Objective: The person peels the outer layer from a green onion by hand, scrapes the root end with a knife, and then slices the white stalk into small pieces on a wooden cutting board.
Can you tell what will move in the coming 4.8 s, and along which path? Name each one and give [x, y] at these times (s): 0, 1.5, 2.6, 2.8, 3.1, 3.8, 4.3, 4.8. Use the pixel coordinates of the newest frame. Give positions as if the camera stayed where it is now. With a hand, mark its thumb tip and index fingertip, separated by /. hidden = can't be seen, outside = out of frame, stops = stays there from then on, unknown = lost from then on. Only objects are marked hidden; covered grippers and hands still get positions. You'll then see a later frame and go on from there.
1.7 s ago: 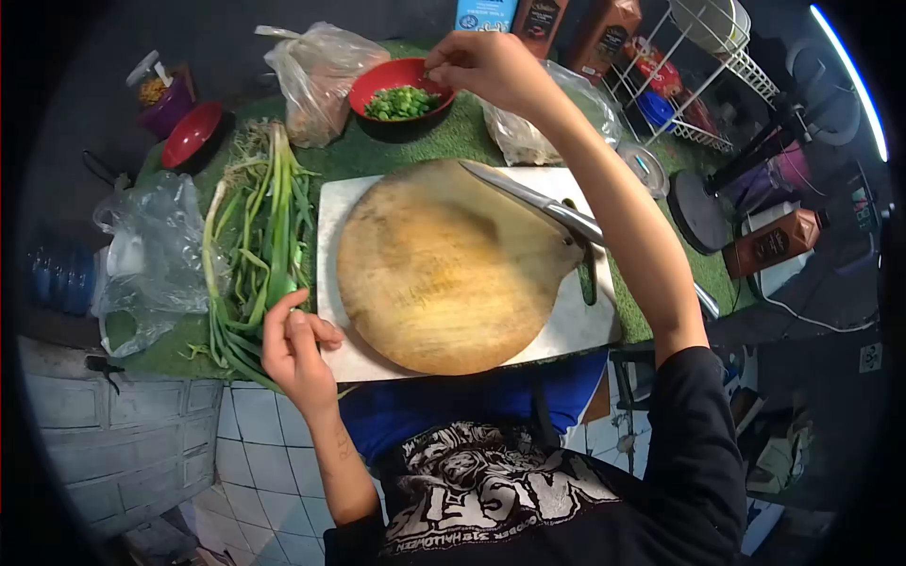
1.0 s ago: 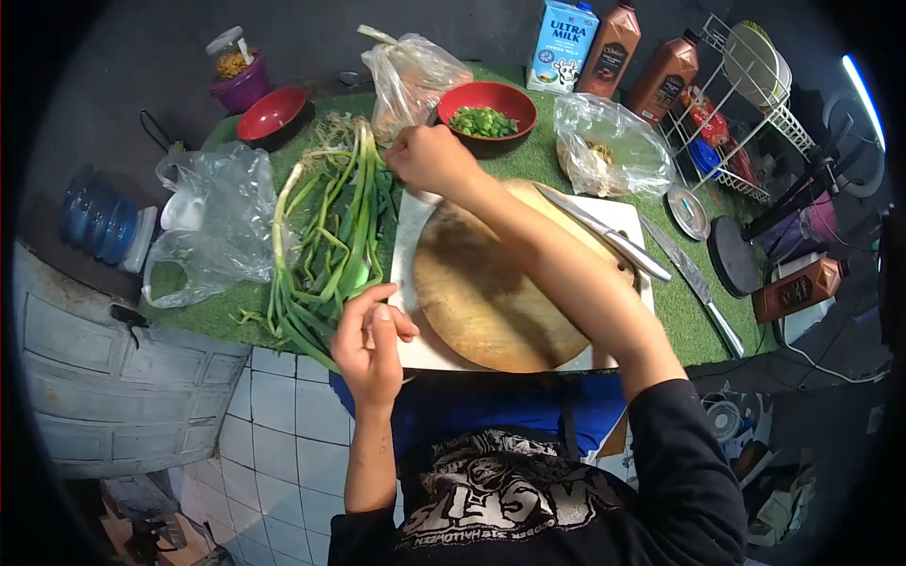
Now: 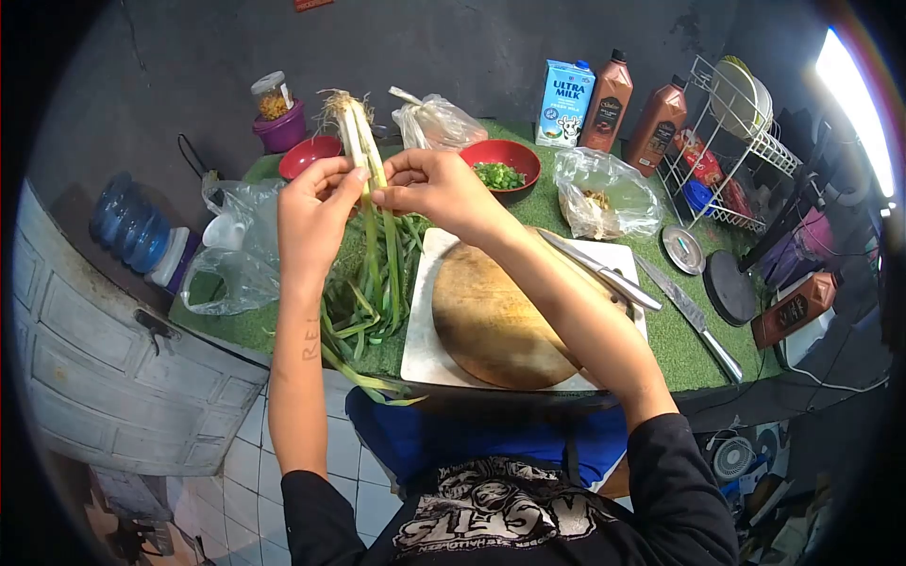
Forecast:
green onion with thick white stalk and long roots: [385, 201] [490, 4] [591, 192] [604, 216] [633, 243] [746, 206] [734, 240] [602, 259]
slender green onion with limp leaves: [367, 198] [327, 230] [391, 225] stops
left hand: [361, 171]/[361, 166] [303, 184]/[301, 183] [333, 133]/[324, 112] [347, 161]/[343, 136] [404, 195]/[404, 170] [519, 187]/[518, 183] [595, 189]/[600, 169] [577, 255]/[561, 229]
right hand: [374, 196]/[377, 184] outside [545, 188]/[535, 170] [561, 205]/[550, 194] [599, 237]/[590, 232] [726, 186]/[703, 180] [720, 224]/[704, 218] [602, 241]/[567, 226]

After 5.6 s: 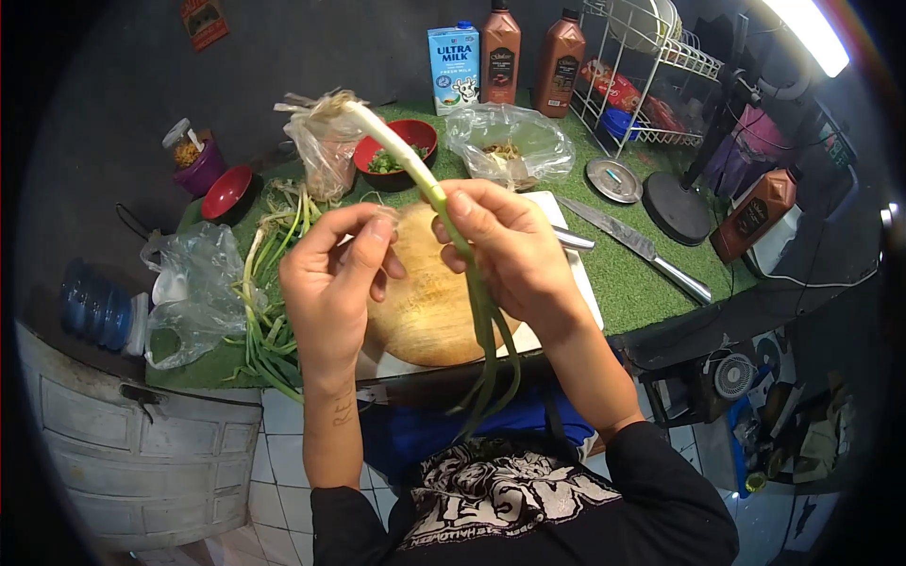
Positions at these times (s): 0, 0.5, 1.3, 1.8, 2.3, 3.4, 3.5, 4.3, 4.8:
green onion with thick white stalk and long roots: [453, 226] [662, 170] [466, 249] [458, 269] [449, 271] [430, 276] [431, 276] [381, 266] [377, 261]
left hand: [383, 224]/[391, 215] [492, 129]/[486, 125] [477, 285]/[457, 289] [465, 287]/[449, 300] [454, 294]/[440, 306] [443, 311]/[429, 320] [445, 307]/[432, 317] [399, 292]/[387, 306] [394, 294]/[385, 308]
right hand: [457, 193]/[421, 196] [683, 164]/[647, 150] [488, 229]/[502, 179] [472, 235]/[486, 219] [510, 190]/[516, 179] [532, 133]/[521, 143] [522, 150]/[508, 155] [514, 132]/[514, 130] [515, 129]/[508, 123]

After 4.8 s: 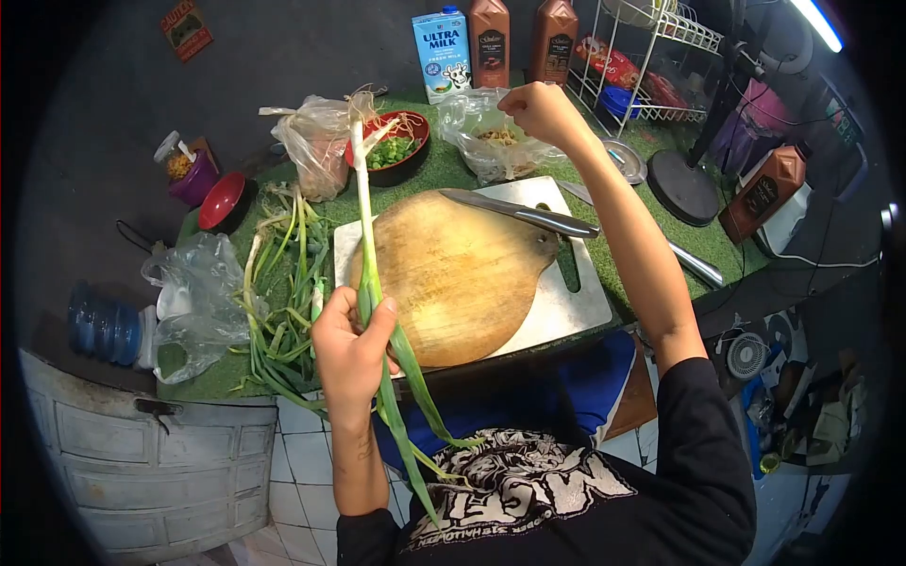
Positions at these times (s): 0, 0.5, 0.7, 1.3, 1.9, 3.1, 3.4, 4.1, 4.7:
green onion with thick white stalk and long roots: [369, 266] [392, 265] [398, 268] [403, 275] [407, 281] [362, 307] [364, 309] [372, 310] [402, 308]
left hand: [389, 299]/[380, 314] [413, 295]/[402, 312] [418, 298]/[406, 312] [419, 301]/[408, 317] [413, 313]/[411, 315] [357, 351]/[374, 349] [353, 360]/[372, 359] [368, 373]/[385, 367] [420, 350]/[414, 348]
right hand: [509, 113]/[501, 108] [397, 165]/[402, 143] [402, 146]/[407, 154] [424, 126]/[421, 131] [450, 94]/[442, 106] [501, 118]/[498, 110] [491, 126]/[479, 117] [387, 201]/[400, 189] [401, 204]/[400, 212]

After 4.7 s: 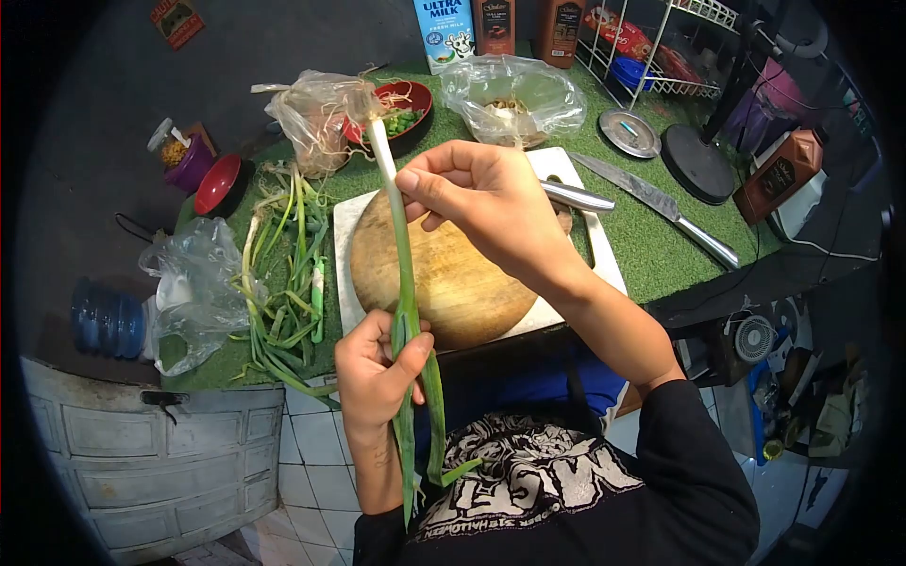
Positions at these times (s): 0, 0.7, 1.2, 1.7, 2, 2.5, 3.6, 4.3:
green onion with thick white stalk and long roots: [406, 290] [399, 292] [398, 297] [395, 296] [397, 298] [398, 302] [391, 315] [394, 320]
left hand: [426, 335]/[419, 333] [429, 333]/[413, 349] [425, 336]/[411, 351] [424, 335]/[408, 351] [425, 332]/[411, 349] [428, 340]/[418, 342] [406, 362]/[411, 353] [401, 373]/[412, 364]
right hand: [401, 175]/[401, 185] [406, 282]/[403, 253] [406, 275]/[407, 260] [409, 272]/[408, 258] [409, 271]/[408, 261] [419, 251]/[418, 253] [424, 148]/[411, 145] [403, 178]/[404, 168]

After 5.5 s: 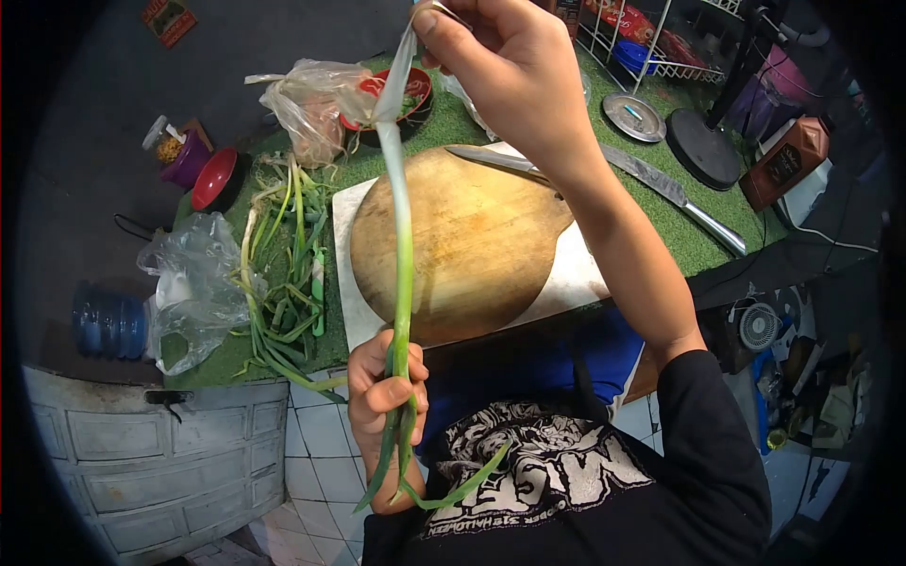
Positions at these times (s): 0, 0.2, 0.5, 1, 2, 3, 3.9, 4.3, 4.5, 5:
green onion with thick white stalk and long roots: [402, 314] [390, 318] [401, 318] [414, 321] [425, 319] [437, 310] [440, 315] [436, 314] [434, 316] [441, 322]
left hand: [397, 382]/[410, 371] [389, 380]/[401, 370] [388, 366]/[437, 360] [341, 343]/[349, 324] [380, 286]/[380, 275] [446, 338]/[423, 282] [437, 342]/[427, 294] [437, 344]/[428, 298] [443, 353]/[436, 303] [443, 351]/[425, 317]
right hand: [429, 14]/[433, 10] [416, 55]/[413, 39] [388, 296]/[362, 278] [407, 347]/[388, 323] [419, 349]/[397, 313] [432, 287]/[421, 285] [439, 277]/[434, 291] [445, 264]/[436, 293] [441, 276]/[435, 280] [447, 283]/[449, 282]

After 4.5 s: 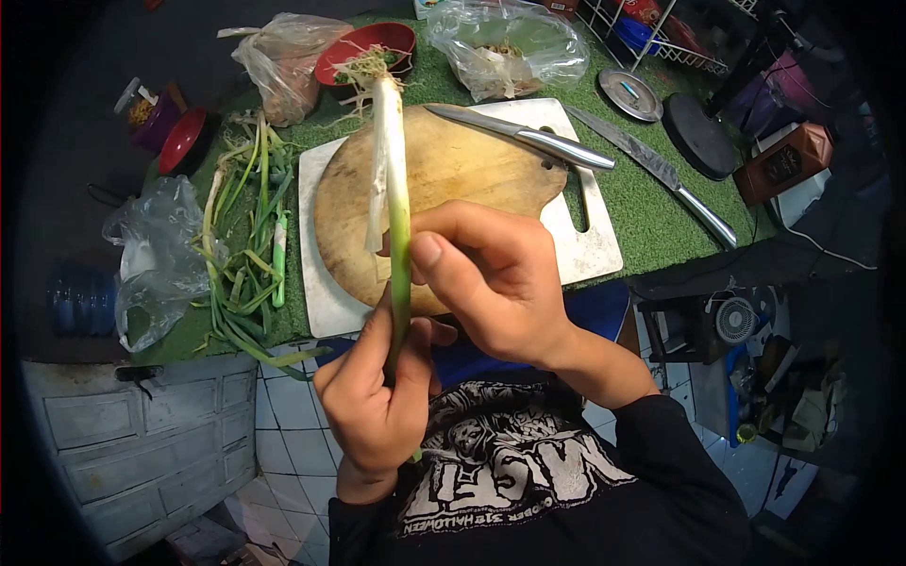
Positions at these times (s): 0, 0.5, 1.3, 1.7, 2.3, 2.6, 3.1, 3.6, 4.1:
green onion with thick white stalk and long roots: [401, 290] [408, 299] [409, 311] [410, 314] [404, 316] [416, 315] [406, 316] [404, 305] [404, 321]
smaller steel knife with smooth blade: [522, 134] [522, 134] [522, 134] [522, 134] [522, 134] [522, 134] [522, 134] [518, 136] [470, 318]
left hand: [410, 333]/[403, 276] [410, 330]/[391, 291] [410, 332]/[396, 302] [420, 341]/[418, 324] [431, 352]/[425, 305] [436, 351]/[436, 313] [406, 342]/[440, 315] [396, 295]/[423, 316] [387, 323]/[429, 337]
right hand: [409, 244]/[402, 249] [415, 253]/[419, 252] [420, 261]/[419, 255] [415, 270]/[413, 262] [416, 283]/[399, 254] [421, 265]/[410, 254] [429, 288]/[421, 284] [530, 154]/[537, 129] [524, 338]/[482, 309]

